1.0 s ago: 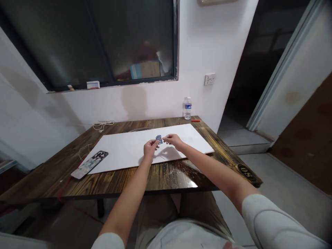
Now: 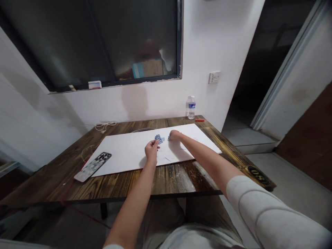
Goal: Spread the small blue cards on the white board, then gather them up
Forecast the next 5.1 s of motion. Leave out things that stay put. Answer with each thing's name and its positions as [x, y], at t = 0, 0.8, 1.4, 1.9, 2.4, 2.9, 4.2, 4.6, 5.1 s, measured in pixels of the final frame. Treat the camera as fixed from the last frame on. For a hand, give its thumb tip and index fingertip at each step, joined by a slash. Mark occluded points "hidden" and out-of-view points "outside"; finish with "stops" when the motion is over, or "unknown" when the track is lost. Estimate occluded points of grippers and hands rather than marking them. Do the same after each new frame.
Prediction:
bunch of small blue cards: [158, 139] [162, 140] [158, 139] [155, 138] [154, 138] [154, 138] [176, 151] [175, 147] [166, 140]
left hand: [159, 139]/[158, 141] [163, 140]/[161, 142] [159, 138]/[157, 140] [155, 138]/[153, 140] [155, 138]/[153, 140] [154, 139]/[153, 140] [175, 153]/[174, 153] [175, 150]/[173, 150] [168, 142]/[164, 142]
right hand: [168, 140]/[169, 138] [162, 142]/[167, 139] [164, 136]/[167, 137] [160, 141]/[162, 136] [162, 141]/[161, 137] [163, 135]/[163, 135] [175, 153]/[178, 152] [175, 151]/[177, 151] [194, 139]/[195, 136]

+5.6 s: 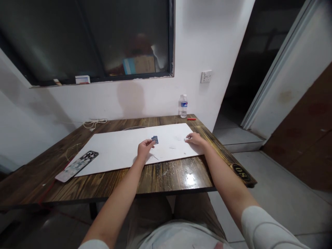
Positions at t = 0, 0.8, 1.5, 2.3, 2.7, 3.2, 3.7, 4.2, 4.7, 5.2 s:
bunch of small blue cards: [155, 140] [157, 141] [161, 143] [154, 140] [154, 141] [155, 141] [155, 141] [156, 142] [163, 146] [164, 147]
small blue card: [186, 140] [177, 134] [164, 143] hidden hidden hidden hidden hidden hidden hidden
small blue card: hidden hidden hidden hidden [178, 140] [178, 140] [180, 139] [163, 146] [164, 148] hidden
left hand: [156, 141]/[154, 141] [158, 143]/[155, 143] [161, 145]/[159, 146] [156, 141]/[153, 142] [156, 142]/[153, 142] [156, 142]/[154, 142] [156, 142]/[154, 142] [158, 143]/[156, 144] [163, 148]/[161, 149] [165, 151]/[162, 151]
right hand: [185, 141]/[186, 139] [174, 137]/[177, 136] [168, 145]/[161, 141] [175, 139]/[172, 133] [179, 141]/[178, 139] [180, 142]/[177, 141] [180, 138]/[179, 139] [164, 147]/[163, 148] [163, 148]/[164, 141] [163, 150]/[168, 150]

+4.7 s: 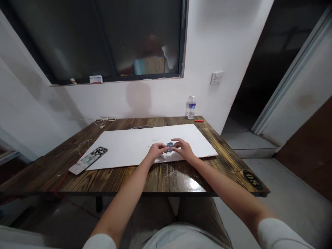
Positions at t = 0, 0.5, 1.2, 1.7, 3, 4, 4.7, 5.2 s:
bunch of small blue cards: [170, 146] [171, 147] [164, 141] [164, 142] [170, 147] [164, 141] [170, 146] [162, 140]
small blue card: hidden hidden [183, 141] [183, 142] [173, 145] hidden hidden hidden
small blue card: [179, 148] [179, 148] [179, 148] [179, 148] hidden [178, 147] [172, 148] [167, 155]
left hand: [170, 148]/[168, 149] [172, 151]/[168, 151] [166, 143]/[162, 143] [166, 143]/[162, 143] [172, 149]/[168, 150] [166, 143]/[163, 143] [171, 149]/[168, 149] [163, 141]/[160, 141]
right hand: [170, 148]/[171, 141] [170, 150]/[175, 151] unknown

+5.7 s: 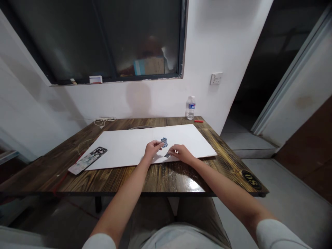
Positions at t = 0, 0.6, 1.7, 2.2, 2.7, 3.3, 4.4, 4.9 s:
bunch of small blue cards: [164, 142] [170, 148] [176, 141] [175, 142] [170, 149] [164, 158] [170, 148] [172, 145]
small blue card: hidden hidden [155, 152] [155, 152] [155, 152] hidden [157, 153] [161, 159]
left hand: [165, 143]/[162, 145] [171, 151]/[168, 151] [164, 165]/[166, 161] [158, 165]/[163, 163] [163, 161]/[164, 161] [163, 160]/[160, 159] [163, 162]/[161, 153] [161, 161]/[162, 162]
right hand: [168, 153]/[168, 155] [171, 147]/[173, 143] [174, 143]/[180, 146] [174, 144]/[179, 147] [169, 152]/[174, 154] [165, 163]/[168, 161] [170, 150]/[175, 151] [171, 147]/[175, 149]

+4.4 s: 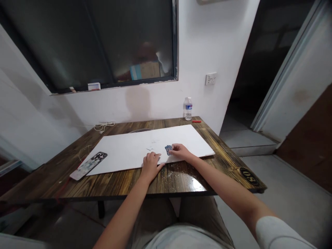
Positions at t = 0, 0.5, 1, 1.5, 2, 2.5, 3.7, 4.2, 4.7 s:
bunch of small blue cards: [169, 149] [170, 146] [164, 154] [162, 159] [168, 148] [173, 141] [172, 143] [175, 141] [174, 142]
small blue card: [156, 155] [160, 161] [163, 162] [160, 162] hidden hidden hidden hidden hidden
small blue card: [152, 149] [152, 149] [152, 149] [152, 149] [150, 148] [148, 148] [168, 144] hidden hidden
left hand: [163, 164]/[160, 155] [161, 162]/[162, 164] [162, 163]/[163, 163] [161, 161]/[158, 162] [156, 157]/[155, 152] [148, 150]/[148, 146] [169, 142]/[168, 146] [157, 142]/[157, 143] [151, 149]/[152, 151]
right hand: [168, 152]/[173, 152] [169, 149]/[174, 151] [164, 157]/[169, 157] [164, 164]/[168, 162] [167, 150]/[173, 152] [172, 143]/[177, 146] [170, 146]/[175, 148] [174, 142]/[178, 145] [174, 143]/[178, 145]

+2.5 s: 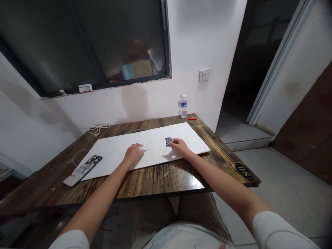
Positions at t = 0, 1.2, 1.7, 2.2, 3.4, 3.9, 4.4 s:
small blue card: [144, 149] [163, 145] hidden hidden hidden hidden hidden
small blue card: hidden hidden hidden [148, 147] [160, 148] [165, 145] hidden
left hand: [144, 151]/[144, 147] [164, 142]/[163, 146] [153, 143]/[152, 143] [147, 149]/[148, 152] [163, 149]/[160, 150] [168, 144]/[163, 147] [150, 139]/[150, 138]

